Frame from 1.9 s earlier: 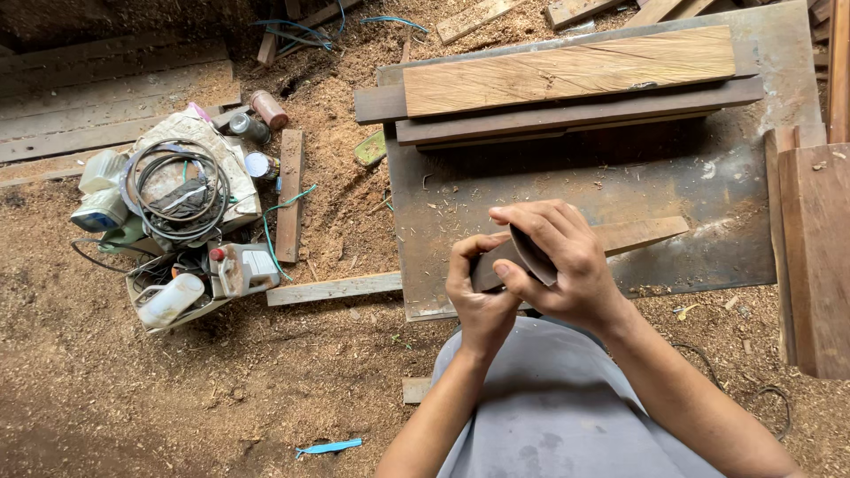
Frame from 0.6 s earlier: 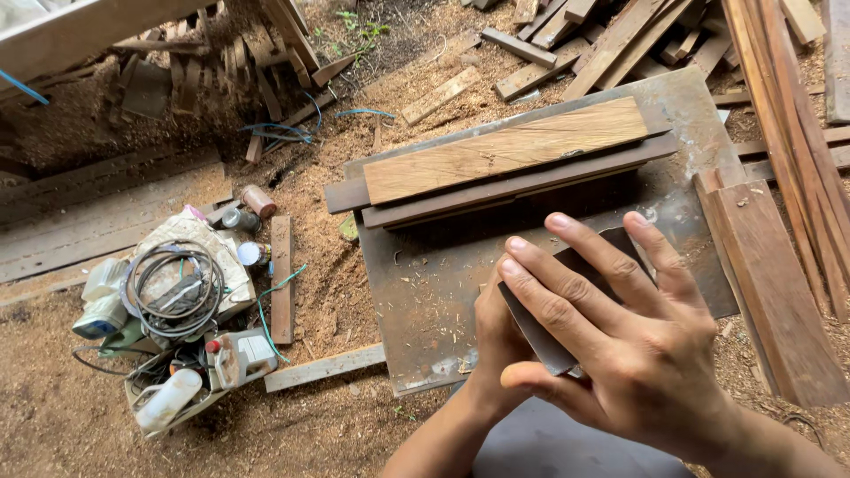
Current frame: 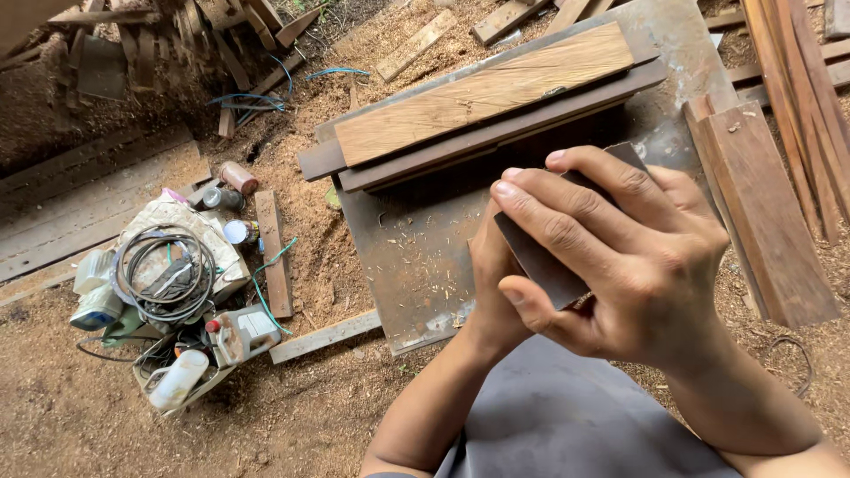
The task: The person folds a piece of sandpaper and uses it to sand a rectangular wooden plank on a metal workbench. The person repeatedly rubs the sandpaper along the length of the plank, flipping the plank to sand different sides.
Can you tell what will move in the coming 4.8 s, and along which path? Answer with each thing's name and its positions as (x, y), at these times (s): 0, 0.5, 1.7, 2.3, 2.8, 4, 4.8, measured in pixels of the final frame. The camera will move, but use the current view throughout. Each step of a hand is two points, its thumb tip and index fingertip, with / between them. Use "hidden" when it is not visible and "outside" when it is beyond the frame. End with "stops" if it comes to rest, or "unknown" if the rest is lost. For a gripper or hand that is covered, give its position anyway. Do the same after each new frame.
rectangular brown wooden plank: hidden hidden (638, 391) (591, 296) hidden (681, 256) (605, 315)
folded dark sandpaper: (551, 252) (600, 280) (667, 373) (672, 341) (660, 390) (700, 363) (727, 360)
left hand: (579, 243)/(544, 200) (585, 249)/(558, 215) (604, 324)/(610, 290) (631, 312)/(591, 273) (634, 324)/(590, 282) (660, 314)/(604, 280) (656, 320)/(617, 281)
right hand: (501, 270)/(508, 189) (552, 290)/(544, 224) (609, 390)/(600, 309) (618, 367)/(625, 249) (610, 473)/(598, 310) (604, 468)/(588, 333) (750, 348)/(753, 287)

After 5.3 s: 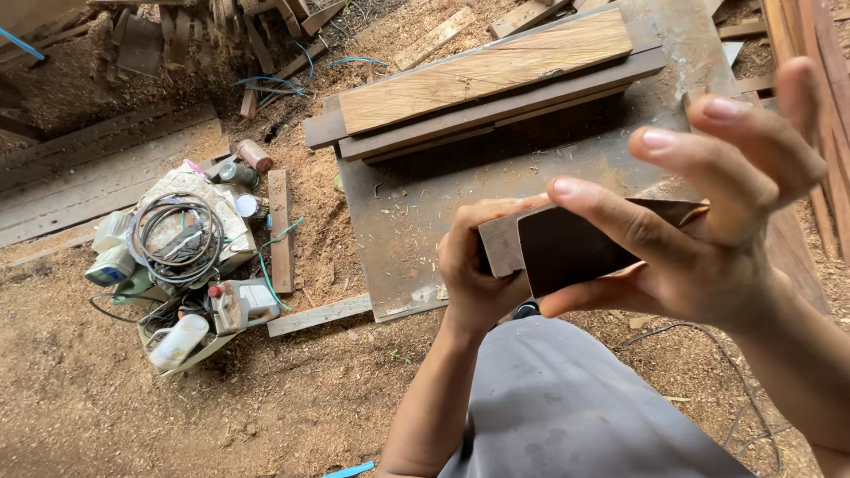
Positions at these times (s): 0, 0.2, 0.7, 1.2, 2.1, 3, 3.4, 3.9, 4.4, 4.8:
rectangular brown wooden plank: (503, 244) (512, 243) (507, 245) (505, 281) (540, 314) (532, 303) (544, 290) (518, 270) (541, 291) (537, 282)
folded dark sandpaper: (584, 246) (597, 244) (576, 250) (561, 300) (614, 301) (610, 285) (615, 262) (635, 258) (630, 287) (619, 280)
left hand: (559, 254)/(516, 207) (548, 249)/(512, 211) (561, 256)/(513, 213) (568, 279)/(528, 237) (573, 310)/(536, 269) (544, 311)/(505, 260) (562, 303)/(517, 250) (574, 282)/(510, 239) (591, 283)/(551, 257) (571, 278)/(538, 243)
right hand: (555, 326)/(558, 196) (548, 306)/(563, 184) (548, 307)/(556, 193) (544, 376)/(526, 233) (611, 383)/(558, 236) (624, 373)/(586, 229) (643, 349)/(587, 204) (628, 360)/(599, 185) (598, 361)/(574, 213) (584, 352)/(563, 210)

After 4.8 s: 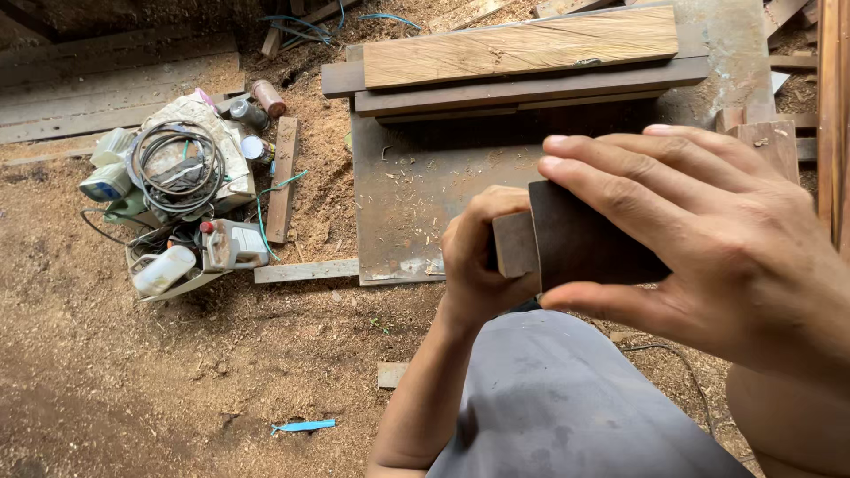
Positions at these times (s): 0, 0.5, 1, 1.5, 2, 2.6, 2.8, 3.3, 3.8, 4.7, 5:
rectangular brown wooden plank: (515, 244) (528, 239) (540, 234) (533, 233) (505, 216) (560, 209) (553, 207) (565, 186) (566, 174) (573, 187) (566, 198)
folded dark sandpaper: (591, 239) (527, 250) (558, 186) (593, 202) (563, 209) (575, 214) (543, 197) (558, 216) (560, 206) (553, 212) (542, 220)
left hand: (551, 246)/(523, 203) (492, 194)/(521, 177) (570, 270)/(522, 207) (551, 303)/(491, 194) (532, 283)/(467, 149) (602, 257)/(563, 167) (567, 238)/(548, 174) (560, 192)/(558, 168) (560, 193)/(552, 186) (566, 217)/(558, 205) (545, 218)/(539, 203)
right hand: (542, 311)/(548, 154) (507, 311)/(509, 169) (630, 234)/(532, 160) (645, 268)/(549, 168) (599, 267)/(530, 155) (610, 255)/(536, 151) (579, 243)/(516, 156) (569, 238)/(528, 153) (567, 229)/(536, 156) (562, 257)/(521, 163) (553, 262)/(504, 177)

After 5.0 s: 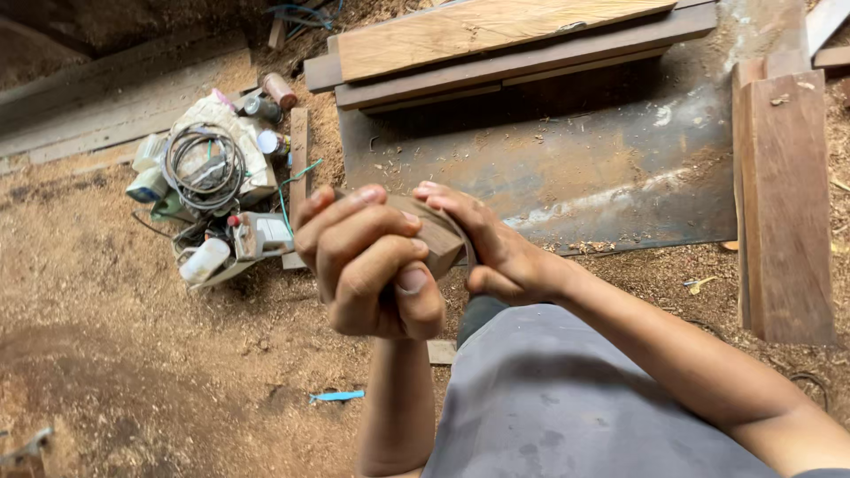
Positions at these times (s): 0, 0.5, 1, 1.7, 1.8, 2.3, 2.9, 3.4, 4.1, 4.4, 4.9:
rectangular brown wooden plank: (436, 239) (446, 245) (448, 248) (465, 233) (468, 233) (472, 235) (466, 232) (458, 246) (460, 237) (403, 239) (421, 236)
folded dark sandpaper: (462, 239) (475, 239) (478, 248) (481, 220) (480, 215) (487, 226) (475, 216) (472, 236) (486, 248) (469, 240) (467, 224)
left hand: (404, 267)/(413, 243) (429, 293)/(432, 264) (437, 296)/(441, 275) (444, 249)/(449, 227) (444, 244)/(448, 222) (447, 243)/(452, 224) (444, 240)/(448, 218) (434, 261)/(440, 234) (446, 251)/(454, 232) (439, 267)/(448, 243) (465, 261)/(468, 242)
right hand: (468, 286)/(426, 192) (491, 279)/(444, 195) (498, 289)/(451, 196) (492, 279)/(462, 165) (488, 268)/(462, 163) (484, 279)/(455, 186) (507, 251)/(439, 177) (511, 267)/(425, 180) (500, 276)/(440, 183) (501, 281)/(436, 194) (510, 271)/(445, 192)

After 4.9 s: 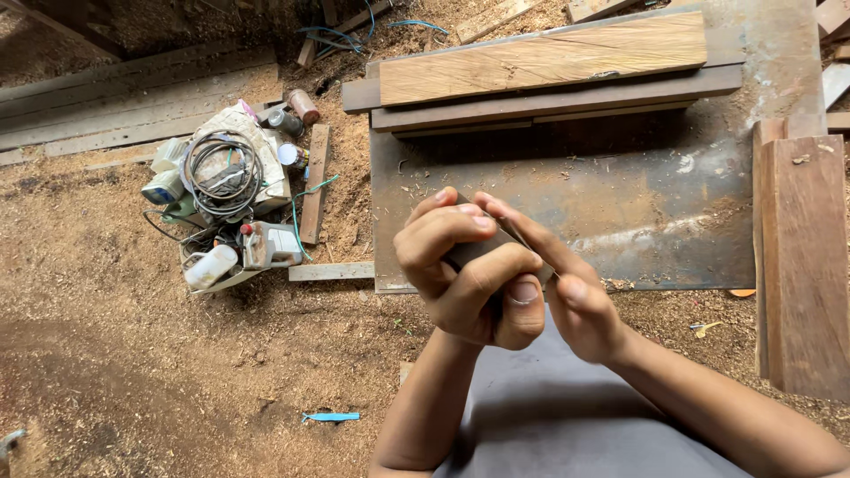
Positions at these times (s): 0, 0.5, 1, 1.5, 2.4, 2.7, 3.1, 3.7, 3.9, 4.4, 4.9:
rectangular brown wooden plank: (489, 247) (497, 240) (509, 237) (511, 239) (505, 250) (490, 260) (488, 243) (476, 241) (471, 237) (467, 233) (475, 226)
folded dark sandpaper: (523, 242) (546, 266) (531, 235) (555, 265) hidden hidden hidden (522, 241) (511, 238) (488, 230) (491, 228)
left hand: (532, 273)/(532, 256) (520, 274)/(524, 254) (531, 268)/(531, 245) (531, 275)/(534, 254) (532, 293)/(536, 273) (531, 297)/(531, 277) (517, 288)/(517, 260) (502, 291)/(506, 261) (487, 285)/(491, 256) (470, 288)/(483, 251) (468, 287)/(487, 252)
right hand: (571, 286)/(497, 211) (568, 319)/(517, 217) (570, 297)/(513, 205) (591, 309)/(520, 212) (577, 292)/(495, 209) (580, 289)/(489, 220) (587, 273)/(486, 211) (544, 261)/(508, 228) (538, 284)/(511, 225) (519, 283)/(497, 237) (515, 278)/(487, 170)

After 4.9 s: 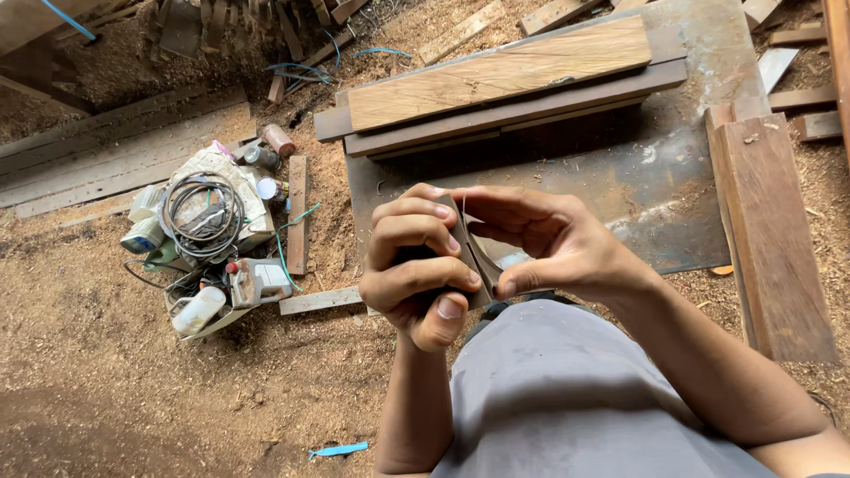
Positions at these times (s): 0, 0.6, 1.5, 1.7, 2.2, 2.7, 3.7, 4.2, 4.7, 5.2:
folded dark sandpaper: (478, 247) (479, 249) (479, 256) (479, 254) (477, 260) (473, 251) (476, 246) (478, 261) (472, 245) (495, 236)
left hand: (464, 308)/(478, 272) (459, 301)/(474, 270) (454, 285)/(465, 254) (454, 286)/(466, 255) (454, 291)/(465, 263) (457, 305)/(465, 277) (471, 311)/(477, 286) (467, 316)/(474, 293) (467, 313)/(475, 290) (488, 299)/(490, 269)
right hand: (507, 292)/(467, 193) (500, 286)/(467, 194) (501, 309)/(472, 218) (506, 305)/(475, 210) (518, 305)/(477, 207) (497, 274)/(456, 202) (490, 265)/(456, 194) (519, 306)/(478, 215) (494, 276)/(451, 201) (500, 274)/(476, 204)

